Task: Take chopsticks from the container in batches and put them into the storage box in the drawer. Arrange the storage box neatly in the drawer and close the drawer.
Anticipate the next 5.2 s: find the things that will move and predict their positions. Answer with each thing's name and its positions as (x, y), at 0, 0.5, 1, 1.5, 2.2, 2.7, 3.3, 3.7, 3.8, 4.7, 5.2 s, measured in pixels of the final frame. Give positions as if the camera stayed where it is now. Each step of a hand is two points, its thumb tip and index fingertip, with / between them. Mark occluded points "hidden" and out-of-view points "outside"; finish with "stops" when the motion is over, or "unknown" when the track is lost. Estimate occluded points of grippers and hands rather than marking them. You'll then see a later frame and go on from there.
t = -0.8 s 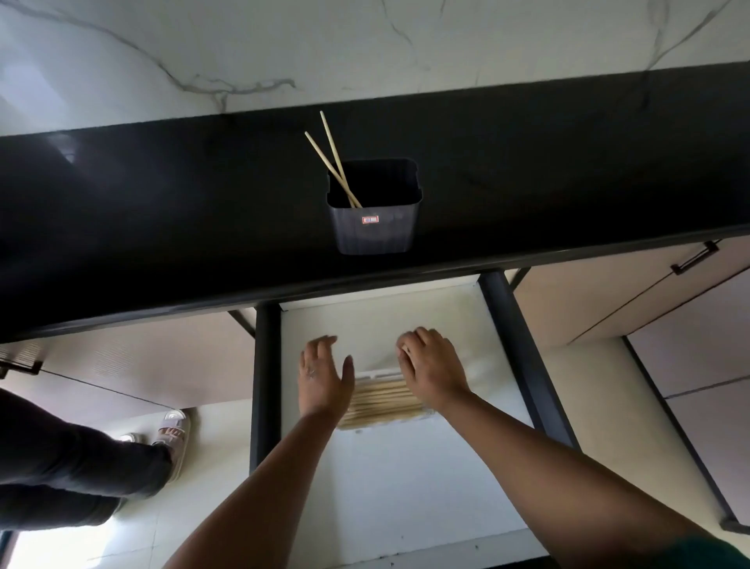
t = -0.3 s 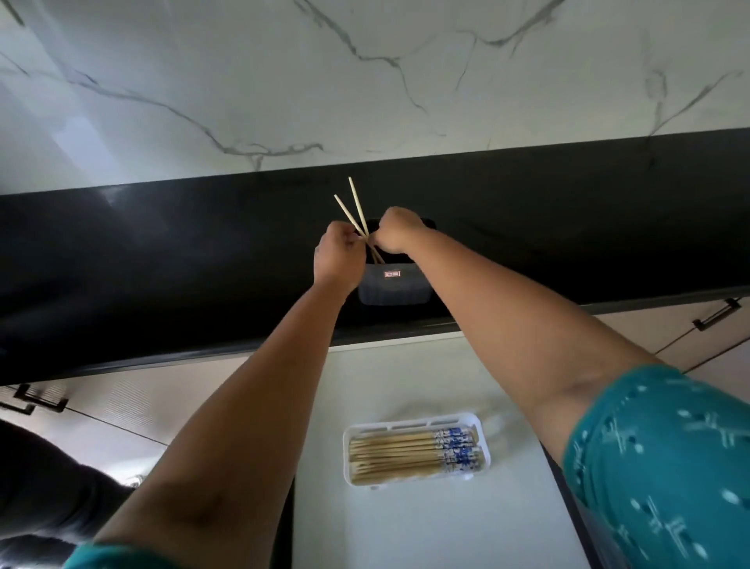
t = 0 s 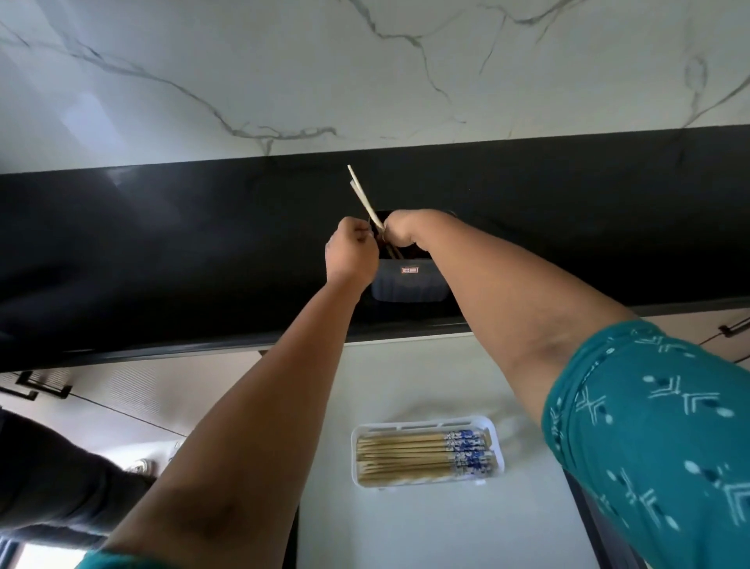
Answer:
pair of wooden chopsticks: (377, 221) (394, 356) hidden hidden hidden hidden hidden hidden hidden hidden hidden
white plastic storage box: (427, 453) (427, 453) (427, 453) (428, 456) (425, 455) (422, 453) (420, 447) (422, 443) (423, 439) (408, 379) (408, 379)
kitchen drawer with black trim: (436, 475) (436, 475) (436, 475) (436, 475) (436, 475) (436, 475) (436, 475) (436, 475) (436, 475) (436, 475) (436, 502)
left hand: (363, 235)/(363, 226) (367, 342)/(372, 344) (327, 430)/(331, 428) (358, 453)/(363, 453) (357, 444)/(359, 450) (359, 450)/(366, 453) (368, 457)/(354, 461) (368, 470)/(350, 467) (369, 480)/(351, 472) outside outside
right hand: (382, 237)/(392, 244) (430, 383)/(419, 366) (469, 458)/(474, 440) (506, 440)/(494, 422) (505, 424)/(488, 443) (487, 425)/(488, 440) (486, 453)/(495, 441) (492, 458)/(511, 450) (497, 466)/(517, 457) outside outside

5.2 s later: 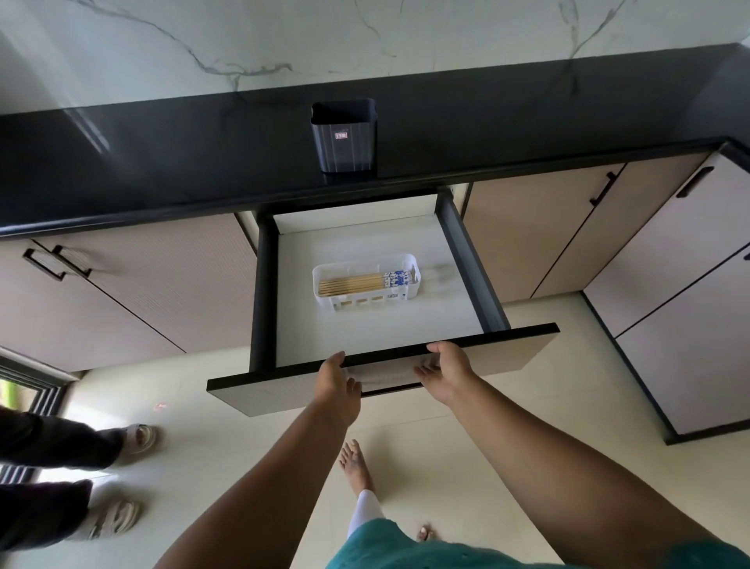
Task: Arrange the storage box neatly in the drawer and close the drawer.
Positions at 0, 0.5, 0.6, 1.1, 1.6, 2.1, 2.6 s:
kitchen drawer with black trim: (374, 307) (369, 277) (366, 264) (360, 235) (362, 222) (359, 214) (349, 193)
left hand: (347, 355)/(349, 361) (337, 308)/(339, 313) (337, 291)/(338, 297) (299, 218)/(324, 235) (292, 203)/(328, 216) (302, 200)/(325, 205) (357, 211)/(346, 190)
right hand: (425, 352)/(425, 349) (418, 324)/(416, 308) (413, 308)/(410, 292) (405, 244)/(400, 238) (400, 216)/(418, 209) (395, 209)/(412, 199) (372, 212)/(380, 205)

